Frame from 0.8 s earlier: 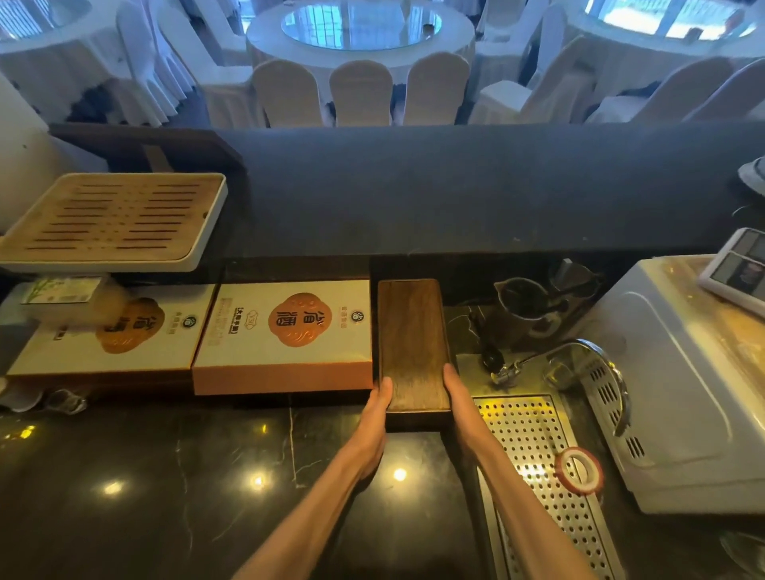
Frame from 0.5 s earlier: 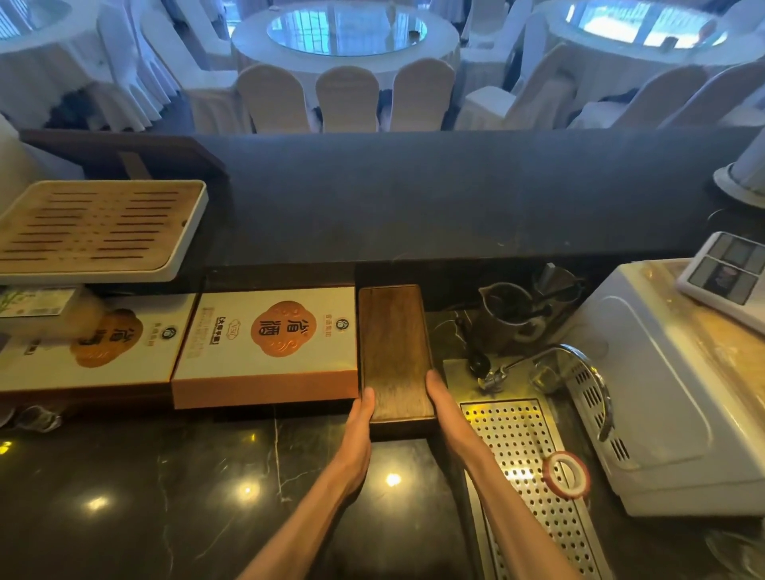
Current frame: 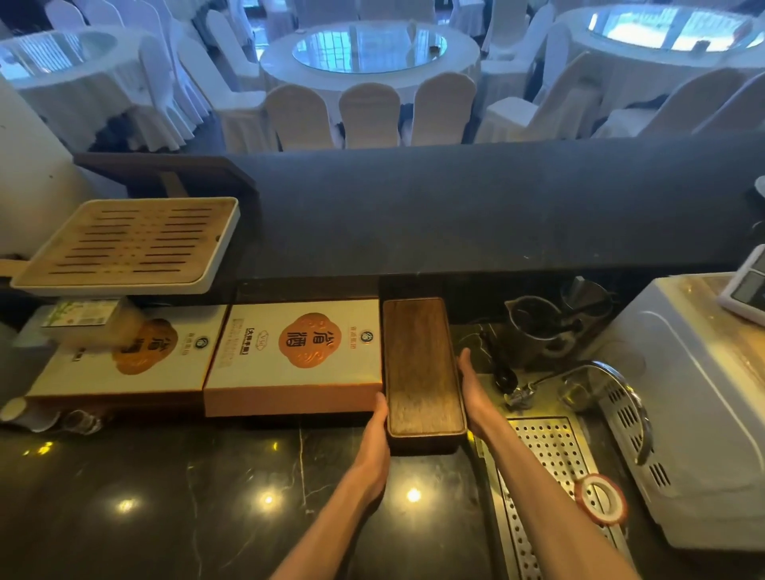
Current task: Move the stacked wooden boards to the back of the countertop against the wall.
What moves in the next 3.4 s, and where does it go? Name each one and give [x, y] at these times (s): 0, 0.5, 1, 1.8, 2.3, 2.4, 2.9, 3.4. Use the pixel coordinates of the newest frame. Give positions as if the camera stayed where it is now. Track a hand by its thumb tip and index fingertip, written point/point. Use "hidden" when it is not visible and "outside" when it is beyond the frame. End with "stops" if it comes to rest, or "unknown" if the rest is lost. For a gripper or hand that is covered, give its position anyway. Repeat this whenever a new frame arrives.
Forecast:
stack of dark wooden boards: [422, 370] [422, 370] [421, 370] [418, 371] [418, 372] [416, 372] [414, 381] [400, 415]
left hand: [382, 394]/[415, 401] [374, 399]/[405, 399] [379, 399]/[414, 406] [399, 423]/[402, 405] [411, 462]/[400, 410] [410, 464]/[401, 410] [401, 474]/[402, 415] [282, 497]/[275, 479]
right hand: [457, 352]/[431, 362] [462, 348]/[442, 355] [482, 403]/[451, 407] [450, 418]/[462, 388] [430, 458]/[445, 407] [428, 458]/[444, 407] [432, 452]/[439, 407] [438, 529]/[444, 461]

